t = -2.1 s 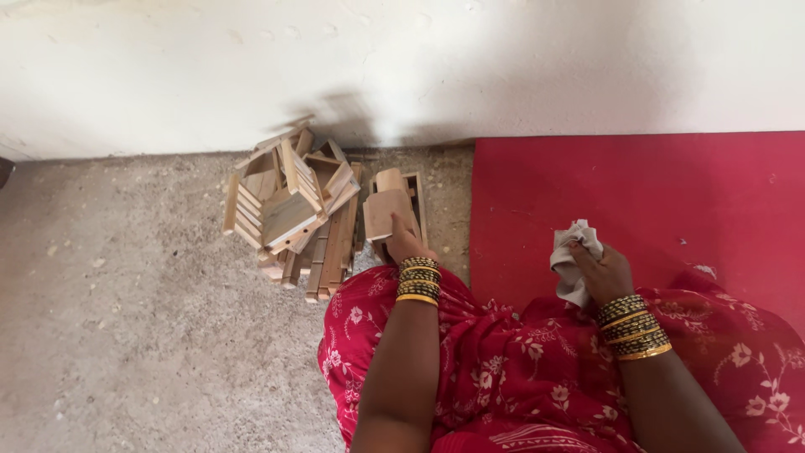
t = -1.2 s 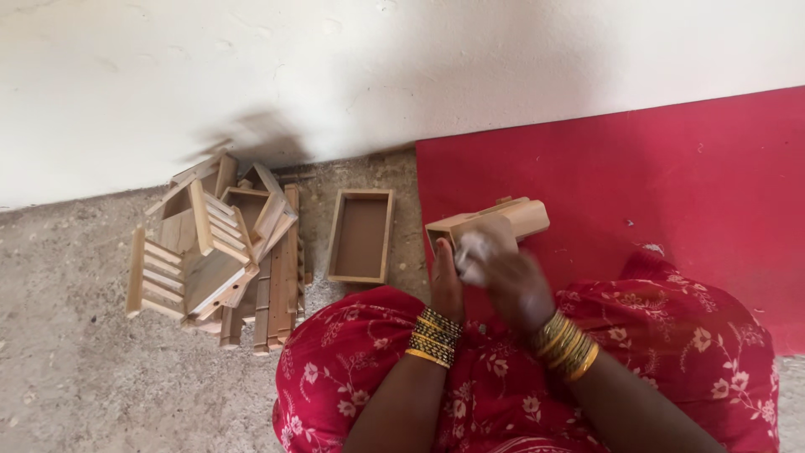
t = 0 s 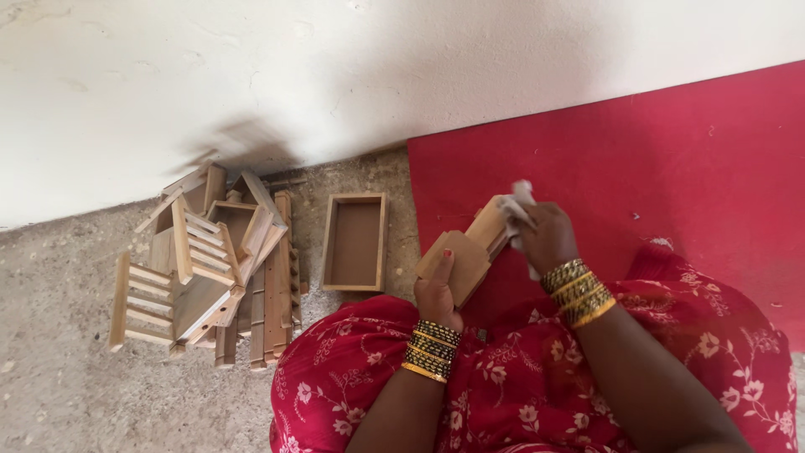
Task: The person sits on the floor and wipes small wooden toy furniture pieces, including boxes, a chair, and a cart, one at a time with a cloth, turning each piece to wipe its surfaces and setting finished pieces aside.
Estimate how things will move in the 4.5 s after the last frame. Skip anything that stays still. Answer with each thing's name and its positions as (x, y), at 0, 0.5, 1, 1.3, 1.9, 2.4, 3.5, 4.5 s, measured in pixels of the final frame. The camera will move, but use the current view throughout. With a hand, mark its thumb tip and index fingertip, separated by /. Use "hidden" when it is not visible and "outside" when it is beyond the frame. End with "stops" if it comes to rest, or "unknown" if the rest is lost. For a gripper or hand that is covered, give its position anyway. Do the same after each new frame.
light grey cloth: (516, 211) (499, 228) (500, 256) (569, 204) (528, 211) (528, 219) (516, 312) (760, 244)
wooden toy truck cab: (468, 250) (467, 247) (473, 243) (484, 242) (490, 249) (497, 252) (488, 244) (684, 189)
left hand: (444, 252)/(449, 245) (443, 246)/(446, 242) (457, 243)/(455, 238) (510, 279)/(496, 268) (529, 303)/(510, 294) (529, 309)/(507, 298) (484, 254)/(506, 252) (519, 271)/(523, 255)
right hand: (507, 250)/(501, 240) (502, 251)/(499, 235) (499, 255)/(494, 236) (578, 193)/(578, 188) (528, 218)/(523, 201) (527, 222)/(517, 208) (504, 283)/(535, 244) (700, 220)/(684, 157)

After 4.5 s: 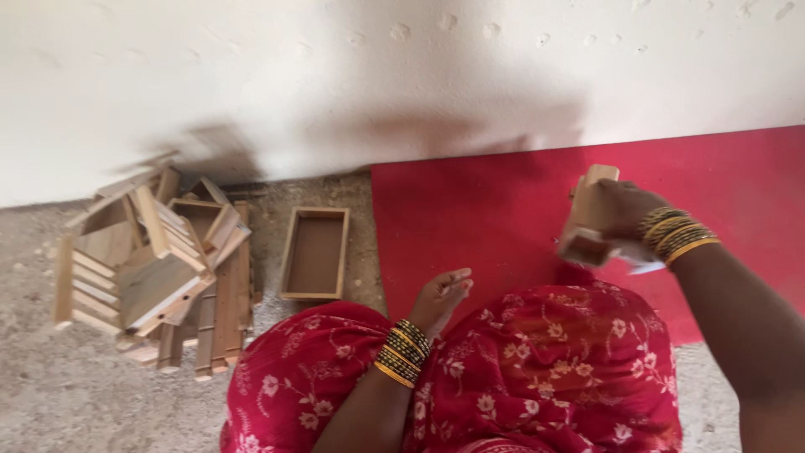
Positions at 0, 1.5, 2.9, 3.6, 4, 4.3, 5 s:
light grey cloth: (639, 259) (482, 254) (487, 227) (505, 241) (430, 263) (513, 227) (539, 230)
wooden toy truck cab: (589, 216) (635, 223) stops
shallow rectangular wooden box: (316, 254) (315, 252) (451, 275) (451, 272) (444, 239) (452, 248) (485, 262)
left hand: (466, 284)/(468, 273) (362, 257)/(337, 252) (402, 263)/(418, 287) (385, 256)/(402, 271) (381, 260)/(401, 253) (392, 259)/(415, 256) (407, 260)/(424, 265)
right hand: (600, 242)/(587, 195) (491, 245)/(481, 225) (467, 244)/(475, 224) (501, 224)/(496, 228) (427, 289)/(424, 257) (497, 227)/(499, 211) (564, 218)/(537, 210)

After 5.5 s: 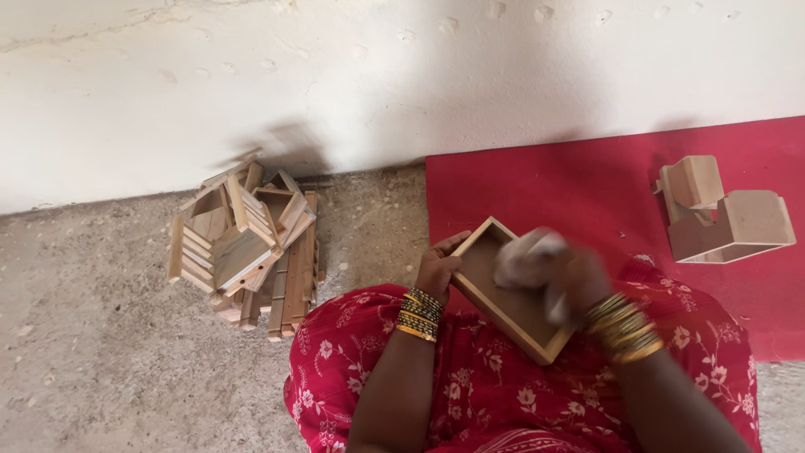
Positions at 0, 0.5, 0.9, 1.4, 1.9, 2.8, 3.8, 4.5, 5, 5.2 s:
light grey cloth: (528, 262) (506, 254) (506, 260) (539, 270) (514, 241) (509, 301) (656, 274) (672, 271) (741, 277) (738, 275)
wooden toy truck cab: (720, 214) (720, 214) (720, 214) (720, 214) (720, 214) (720, 214) (720, 214) (720, 214) (742, 216) (743, 216)
shallow rectangular wooden box: (516, 289) (531, 292) (537, 295) (538, 293) (535, 293) (522, 233) (634, 226) (644, 216) stops
left hand: (462, 262)/(469, 235) (478, 251)/(480, 234) (485, 254)/(491, 237) (492, 257)/(493, 237) (491, 260)/(494, 235) (484, 257)/(443, 234) (506, 280)/(492, 265) stops
right hand: (535, 271)/(527, 250) (510, 268)/(503, 240) (494, 281)/(487, 276) (544, 283)/(545, 267) (497, 272)/(496, 258) (517, 267)/(494, 289) (655, 238)/(673, 238) (681, 222)/(701, 222) (747, 233)/outside (735, 238)/outside

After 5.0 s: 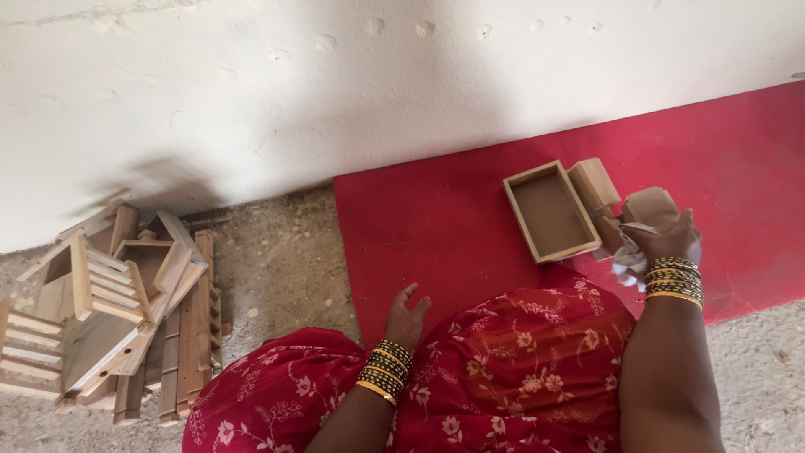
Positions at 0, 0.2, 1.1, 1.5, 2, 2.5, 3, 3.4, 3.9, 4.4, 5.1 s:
light grey cloth: (629, 262) (627, 260) (574, 265) (553, 267) (491, 251) (452, 248) (453, 243) (455, 244) (460, 252) (407, 262) (426, 314)
shallow rectangular wooden box: (551, 211) (551, 211) (551, 211) (567, 208) (530, 234) stops
wooden toy cart with railings: (73, 325) (73, 325) (73, 325) (73, 325) (73, 325) (73, 325) (64, 318) (52, 308) (366, 259) (373, 270) (380, 269)
left hand: (427, 299)/(416, 285) (426, 298)/(415, 284) (427, 295)/(416, 282) (421, 294)/(408, 281) (430, 282)/(414, 270) (171, 281)/(155, 297) (148, 279)/(118, 296) (97, 316)/(132, 310) (327, 272)/(347, 267) (345, 280)/(363, 276) (345, 280)/(361, 275)
right hand: (629, 222)/(696, 206) (620, 227)/(684, 213) (593, 213)/(596, 198) (536, 221)/(534, 208) (488, 243)/(474, 225) (438, 282)/(433, 242) (441, 281)/(435, 248) (447, 285)/(442, 256) (453, 238)/(456, 226) (409, 298)/(404, 279) (426, 328)/(419, 313)

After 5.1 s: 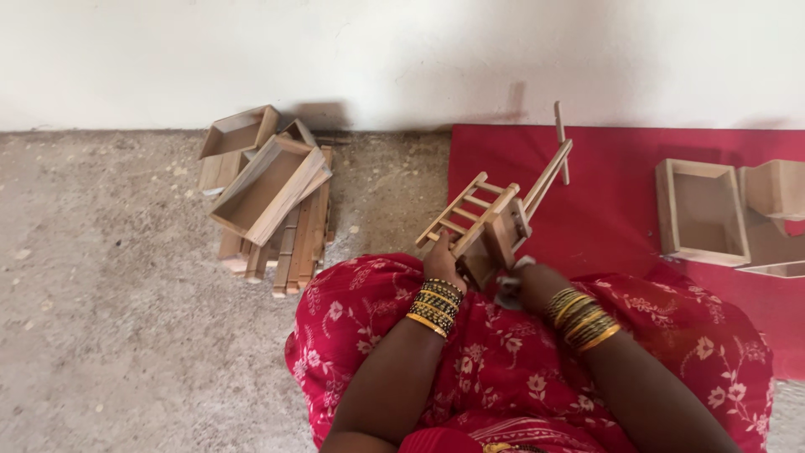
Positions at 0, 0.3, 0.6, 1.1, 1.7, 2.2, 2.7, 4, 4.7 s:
light grey cloth: (512, 284) (523, 232) (577, 214) (524, 221) (590, 219) (599, 223) (500, 233) (560, 258) (624, 297)
wooden toy cart with railings: (482, 226) (480, 225) (494, 225) (479, 234) (486, 224) (496, 220) (532, 241) (536, 250) (519, 243)
left hand: (441, 229)/(457, 230) (449, 229)/(460, 233) (471, 239)/(475, 233) (470, 250)/(472, 235) (466, 244)/(467, 238) (477, 246)/(475, 245) (516, 277)/(517, 277) (519, 290)/(524, 287) (495, 264)/(503, 255)
right hand: (509, 297)/(504, 282) (509, 252)/(519, 223) (554, 226)/(564, 216) (521, 244)/(523, 229) (567, 246)/(576, 219) (586, 232)/(593, 215) (522, 237)/(514, 221) (587, 209)/(582, 209) (645, 240)/(623, 246)

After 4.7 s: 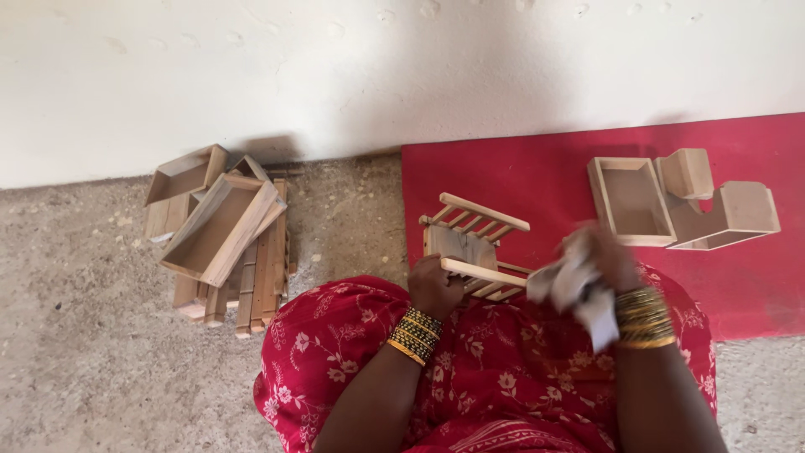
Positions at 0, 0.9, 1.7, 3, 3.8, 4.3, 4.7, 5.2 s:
light grey cloth: (576, 287) (508, 310) (633, 260) (507, 267) (473, 257) (455, 238) (469, 245) (465, 244)
wooden toy cart with railings: (470, 249) (459, 222) (622, 201) (636, 207) stops
left hand: (456, 273)/(462, 263) (496, 277)/(485, 257) unknown
right hand: (585, 233)/(568, 240) (502, 234)/(486, 246) (654, 205)/(658, 213) (487, 240)/(489, 234) (473, 251)/(469, 252) (481, 240)/(479, 224) (477, 243)/(467, 242) (490, 226)/(456, 235)

